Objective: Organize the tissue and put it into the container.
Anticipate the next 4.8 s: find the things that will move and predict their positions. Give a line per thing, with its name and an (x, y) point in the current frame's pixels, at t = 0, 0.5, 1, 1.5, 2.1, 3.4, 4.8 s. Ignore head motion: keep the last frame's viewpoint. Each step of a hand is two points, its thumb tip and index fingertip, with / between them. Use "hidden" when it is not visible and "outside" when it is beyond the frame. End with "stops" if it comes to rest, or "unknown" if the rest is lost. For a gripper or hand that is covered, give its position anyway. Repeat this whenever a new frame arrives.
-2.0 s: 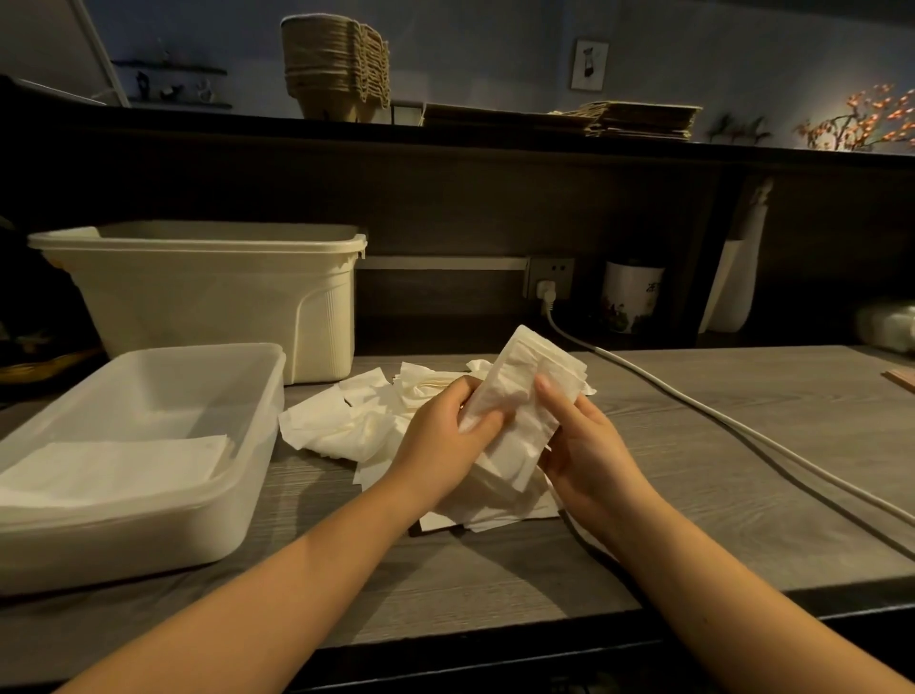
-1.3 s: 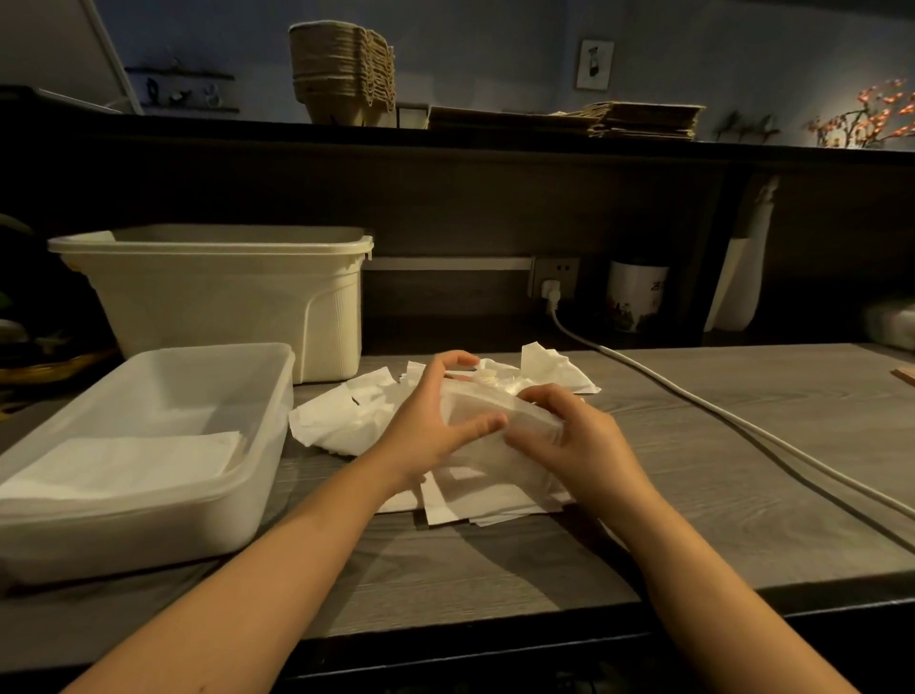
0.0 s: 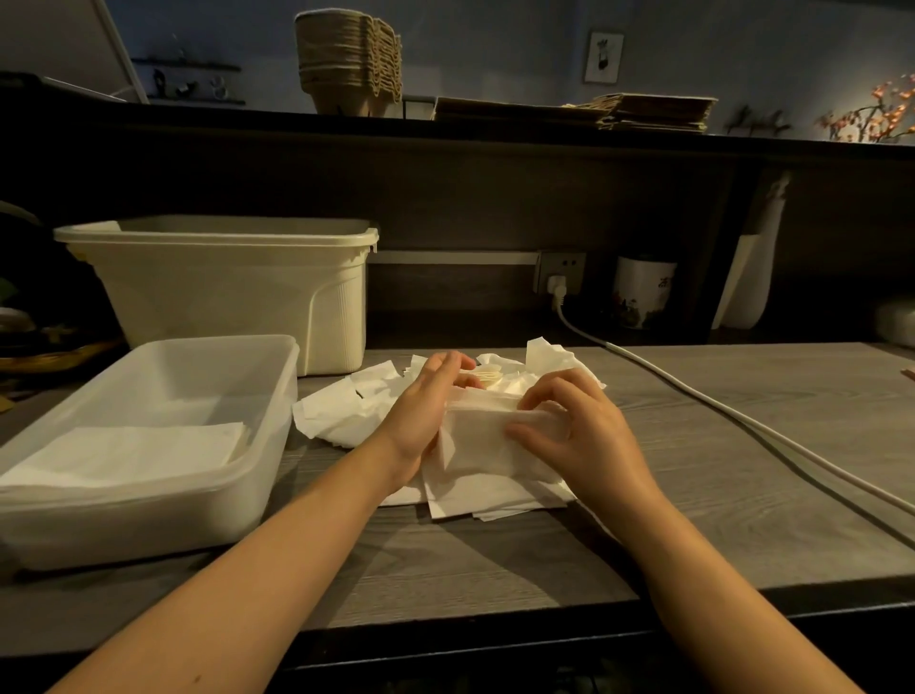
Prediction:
stack of folded white tissues: (500, 434) (507, 430) (509, 430) (508, 427) (505, 432) (486, 430) (487, 408)
left hand: (460, 348)/(483, 366) (467, 376)/(494, 375) (456, 352)/(489, 368) (463, 394)/(482, 394) (483, 399)/(498, 375) (460, 412)/(478, 391) (464, 382)/(455, 366)
right hand: (502, 422)/(515, 406) (522, 412)/(532, 405) (524, 416)/(533, 405) (535, 413)/(524, 386) (517, 424)/(516, 405) (500, 425)/(493, 406) (507, 423)/(501, 406)

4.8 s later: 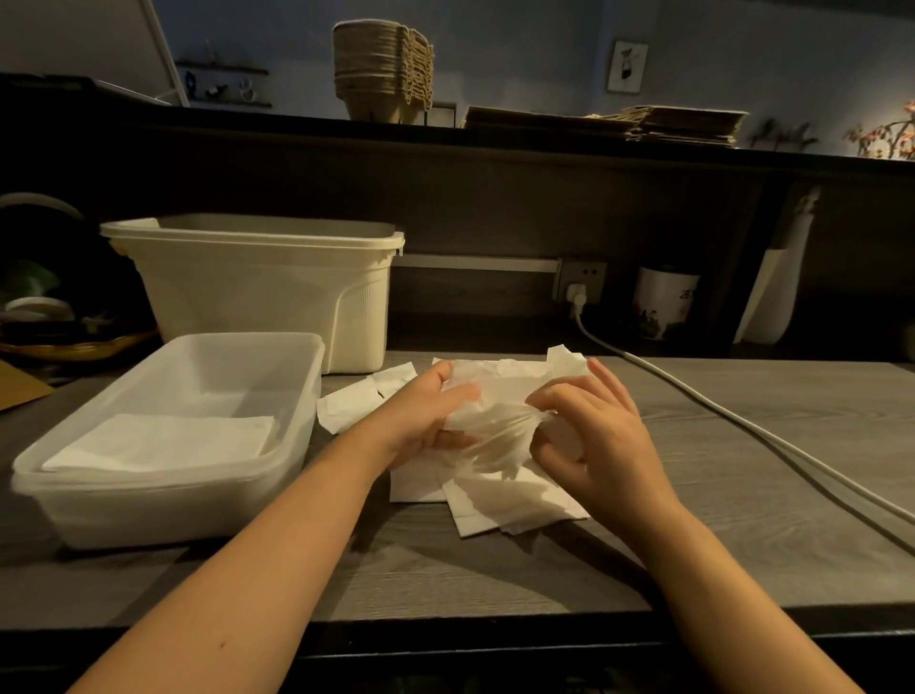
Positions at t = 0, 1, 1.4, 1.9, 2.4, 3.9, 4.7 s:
stack of folded white tissues: (508, 412) (513, 408) (516, 408) (532, 408) (553, 405) (564, 411) (527, 428)
left hand: (485, 386)/(475, 370) (480, 365)/(492, 366) (480, 364)/(494, 371) (492, 365)/(508, 372) (500, 391)/(502, 359) (532, 363)/(548, 378) (462, 332)/(514, 358)
right hand: (529, 428)/(523, 411) (521, 439)/(522, 420) (535, 422)/(529, 407) (547, 399)/(553, 389) (573, 390)/(578, 361) (554, 383)/(564, 357) (546, 423)/(545, 400)

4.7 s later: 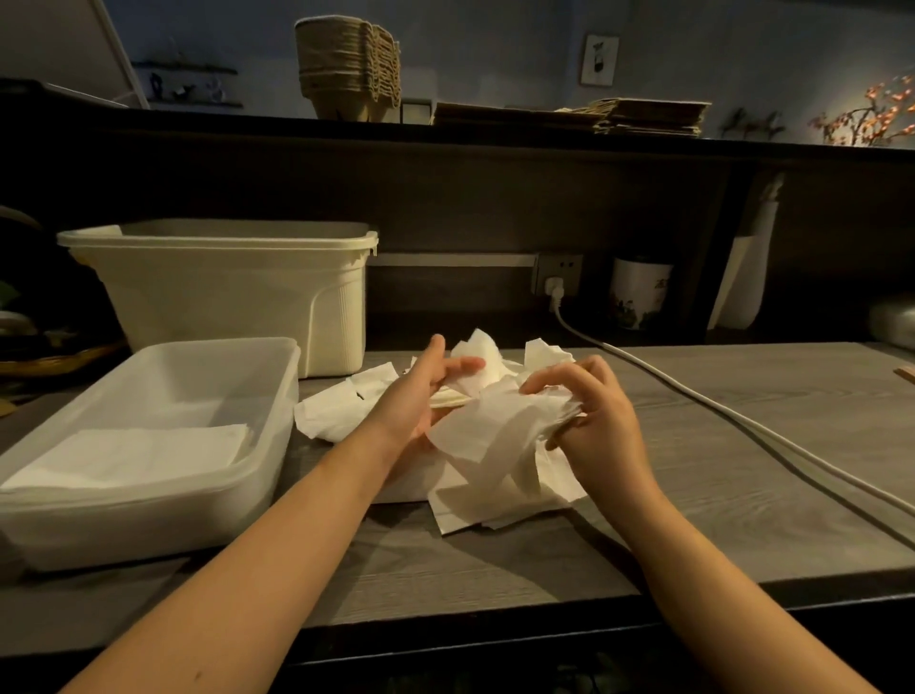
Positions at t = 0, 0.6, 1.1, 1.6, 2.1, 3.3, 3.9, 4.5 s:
stack of folded white tissues: (506, 422) (512, 424) (519, 428) (518, 421) (524, 418) (522, 407) (496, 424) (500, 434)
left hand: (437, 330)/(491, 354) (512, 380)/(522, 376) (521, 387)/(523, 395) (510, 375)/(525, 384) (513, 389)/(524, 392) (473, 359)/(475, 372) (484, 352)/(486, 326) (501, 354)/(521, 340)
right hand: (525, 417)/(521, 394) (532, 397)/(519, 367) (521, 387)/(540, 345) (523, 385)/(542, 370) (557, 365)/(571, 348) (582, 361)/(584, 345) (537, 389)/(527, 377) (526, 388)/(528, 380)

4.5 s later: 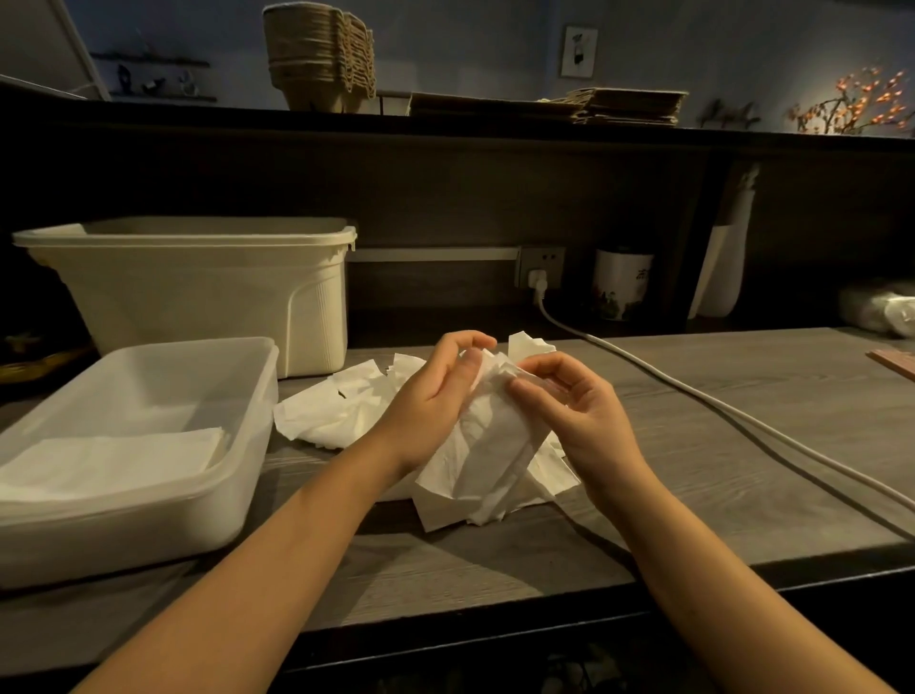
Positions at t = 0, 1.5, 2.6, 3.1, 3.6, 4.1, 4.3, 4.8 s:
stack of folded white tissues: (483, 429) (502, 432) (508, 432) (513, 435) (509, 433) stops
left hand: (482, 348)/(502, 334) (488, 383)/(510, 365) (472, 400)/(509, 371) (494, 452)/(496, 391) (492, 441)/(495, 407) (498, 432)/(480, 385) (494, 438)/(496, 410) (489, 440)/(486, 406)
right hand: (508, 382)/(510, 374) (519, 424)/(519, 359) (542, 409)/(511, 376) (539, 432)/(537, 381) (539, 428)/(555, 440) (540, 423)/(545, 411) (539, 435)/(547, 420) (543, 431)/(547, 422)

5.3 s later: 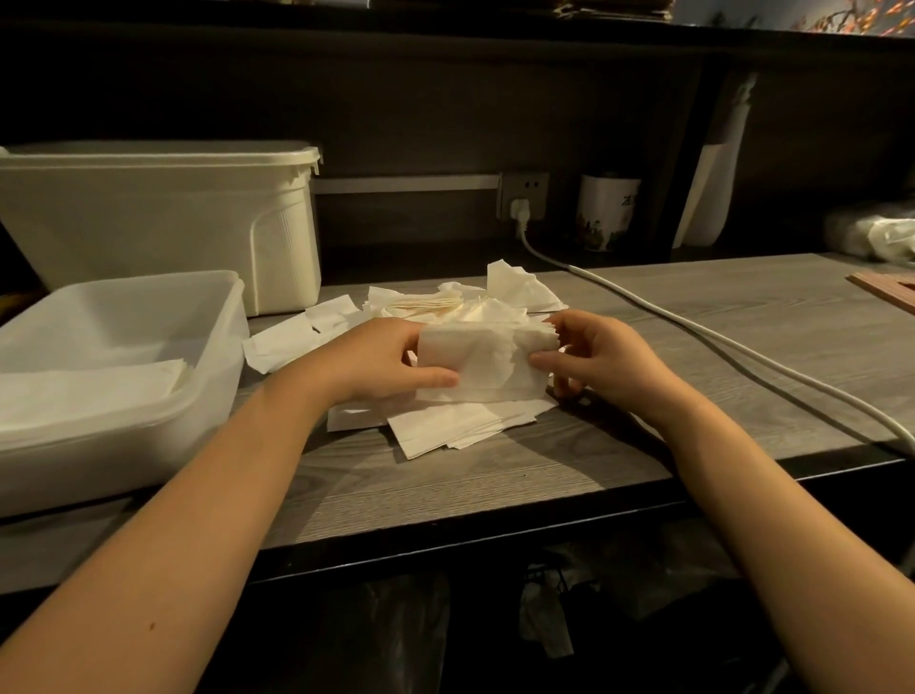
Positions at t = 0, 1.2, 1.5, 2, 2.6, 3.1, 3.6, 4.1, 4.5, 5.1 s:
left hand: (465, 374)/(459, 360) (471, 363)/(464, 320) (468, 372)/(462, 332) (476, 355)/(463, 311) (465, 366)/(467, 331) (469, 376)/(467, 321) (466, 326)/(482, 301) (465, 363)/(487, 299) (474, 365)/(481, 310) (474, 338)/(478, 311)
right hand: (524, 356)/(527, 341) (523, 352)/(526, 335) (522, 354)/(527, 337) (521, 350)/(525, 331) (524, 353)/(520, 352) (522, 362)/(510, 336) (524, 333)/(494, 303) (515, 358)/(494, 309) (520, 352)/(495, 307) (521, 335)/(499, 297)

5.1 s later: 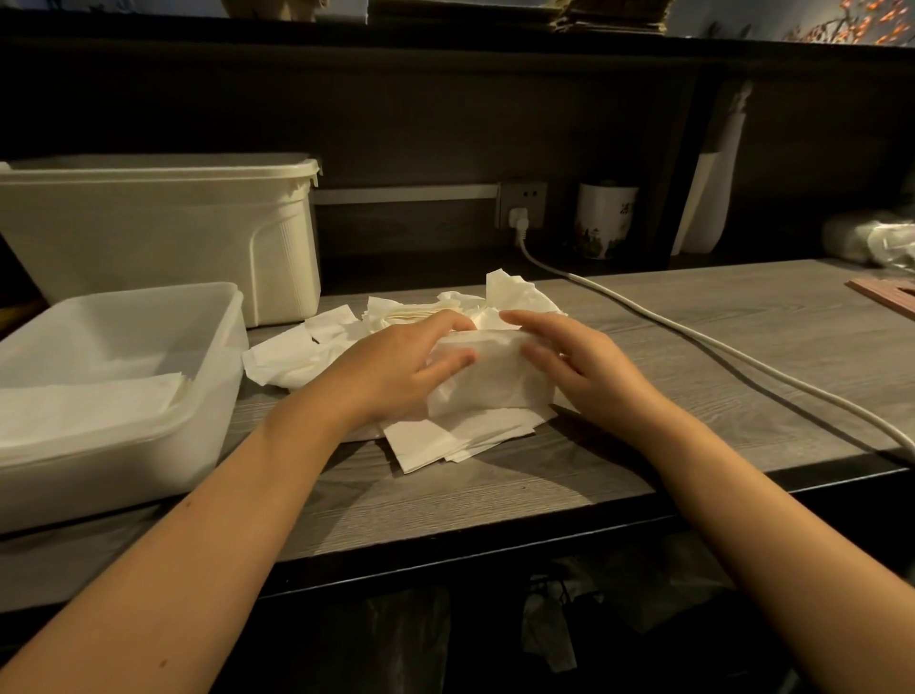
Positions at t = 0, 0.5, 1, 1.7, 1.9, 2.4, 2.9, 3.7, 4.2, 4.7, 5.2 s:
stack of folded white tissues: (490, 372) (495, 368) (497, 369) (490, 348) (492, 349) (489, 355) (426, 307) (102, 341) (160, 341) (168, 375) (183, 374)
left hand: (473, 349)/(477, 321) (455, 384)/(474, 320) (478, 370)/(470, 305) (454, 343)/(457, 322) (452, 335)/(457, 326) (455, 339)/(458, 327) (395, 285)/(389, 282) (49, 331)/(43, 342) (108, 338)/(95, 303) (127, 346)/(81, 318) (129, 387)/(147, 390)
right hand: (520, 345)/(497, 307) (523, 360)/(513, 305) (524, 365)/(514, 322) (538, 345)/(522, 350) (539, 346)/(527, 354) (534, 345)/(530, 351) (473, 304)/(480, 315) (148, 328)/(185, 309) (186, 330)/(185, 293) (198, 371)/(211, 364) (216, 373)/(226, 362)

